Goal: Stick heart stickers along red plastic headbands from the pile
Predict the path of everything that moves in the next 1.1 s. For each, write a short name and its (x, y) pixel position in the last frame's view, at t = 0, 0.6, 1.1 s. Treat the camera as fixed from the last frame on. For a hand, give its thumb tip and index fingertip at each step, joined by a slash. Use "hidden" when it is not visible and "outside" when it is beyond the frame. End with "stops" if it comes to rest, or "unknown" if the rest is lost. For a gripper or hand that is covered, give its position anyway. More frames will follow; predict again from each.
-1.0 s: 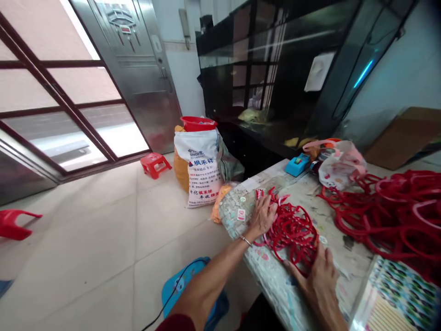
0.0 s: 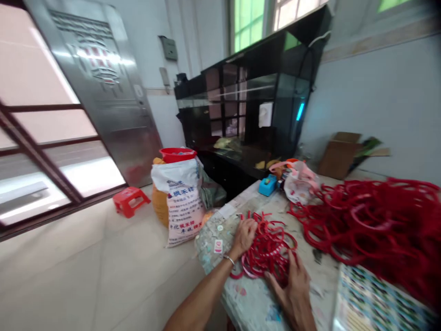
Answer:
right hand: (270, 272)/(291, 252) (266, 272)/(295, 249) (270, 261)/(290, 237)

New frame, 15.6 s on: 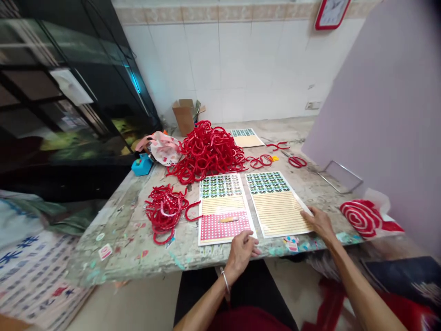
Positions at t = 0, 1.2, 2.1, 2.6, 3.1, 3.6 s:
small yellow craft knife: (228, 220) (228, 221) (226, 218) (227, 217) (228, 212) (210, 217)
left hand: (255, 238)/(255, 233) (200, 219)/(202, 214) (191, 219)/(195, 216) (199, 222)/(200, 217) (204, 228)/(206, 220) (170, 235)/(179, 230)
right hand: (303, 211)/(302, 209) (227, 220)/(230, 224) (227, 219)/(228, 221) (229, 217)/(228, 219) (230, 213)/(228, 215) (168, 218)/(166, 217)

